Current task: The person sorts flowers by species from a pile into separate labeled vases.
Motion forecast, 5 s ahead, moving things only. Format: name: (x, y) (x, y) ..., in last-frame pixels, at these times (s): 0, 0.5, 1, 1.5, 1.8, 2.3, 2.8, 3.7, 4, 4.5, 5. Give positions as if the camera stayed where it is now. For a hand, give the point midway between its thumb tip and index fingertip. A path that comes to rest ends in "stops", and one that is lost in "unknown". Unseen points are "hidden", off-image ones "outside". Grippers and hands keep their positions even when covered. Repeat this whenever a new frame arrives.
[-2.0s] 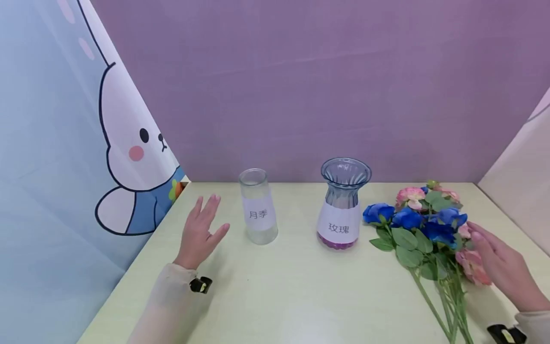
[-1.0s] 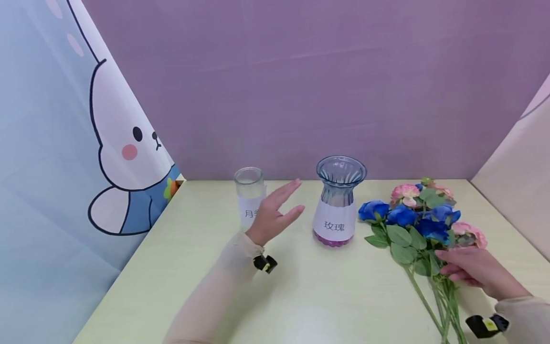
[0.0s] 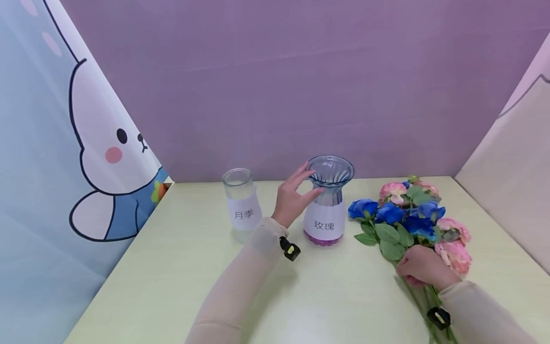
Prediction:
blue rose with leafy stem: (382, 238) (382, 238) (373, 235) (376, 220) (385, 208) (422, 196) (445, 198) (466, 189) (465, 162) (436, 117) (387, 112)
right hand: (404, 276) (402, 278) (394, 271) (378, 258) (377, 244) (386, 223) (405, 208) (420, 180) (411, 164) (379, 149) (352, 154)

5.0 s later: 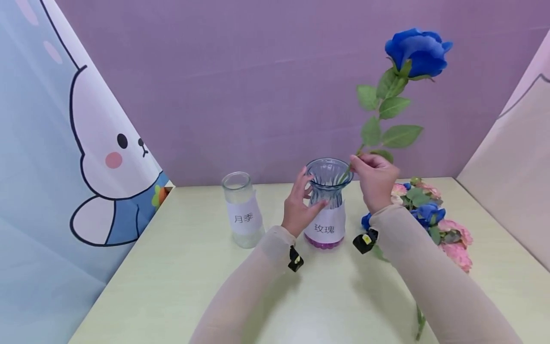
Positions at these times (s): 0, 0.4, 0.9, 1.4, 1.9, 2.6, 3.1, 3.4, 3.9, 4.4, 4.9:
blue rose with leafy stem: (384, 115) (356, 113) (340, 117) (311, 163) stops
dark blue rose: (415, 230) (415, 230) (415, 230) (415, 230) (415, 230) (415, 230) (415, 230) (412, 230) (407, 230) (401, 229) (400, 222)
right hand: (350, 156) (341, 154) (334, 156) (343, 171) (390, 181) (419, 239) (423, 246) (421, 251) (414, 246) (405, 246) (399, 234)

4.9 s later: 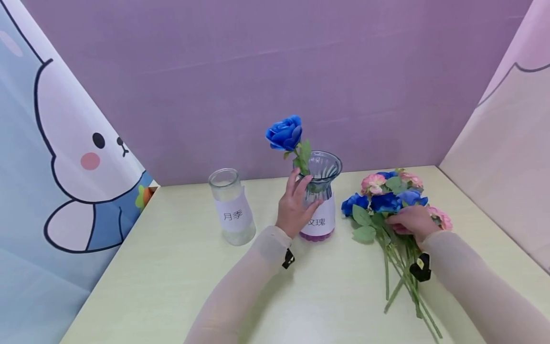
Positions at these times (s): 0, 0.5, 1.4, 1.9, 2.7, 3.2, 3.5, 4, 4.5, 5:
dark blue rose: (387, 212) (407, 203) (421, 207) (440, 183) (441, 176) (431, 185) (432, 184) (442, 173) (455, 170) (451, 136)
blue rose with leafy stem: (357, 208) (357, 208) (357, 208) (357, 208) (378, 220) (377, 215) (369, 206) stops
right hand: (385, 223) (401, 204) (415, 210) (433, 182) (434, 171) (422, 181) (426, 181) (438, 170) (454, 166) (444, 131)

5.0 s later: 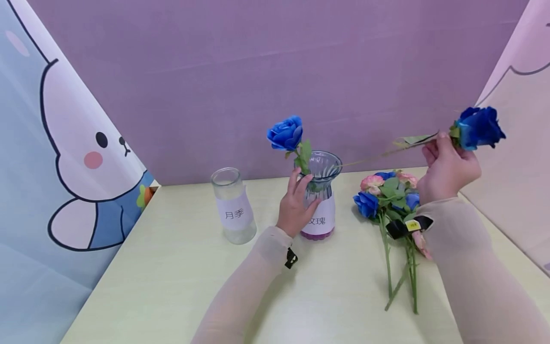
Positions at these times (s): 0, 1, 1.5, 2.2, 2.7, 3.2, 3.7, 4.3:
dark blue rose: (449, 137) (356, 121) (330, 146) (328, 158) (325, 165) stops
right hand: (442, 132) (347, 120) (326, 155) (332, 167) (390, 174) (392, 189) (381, 197) (376, 204)

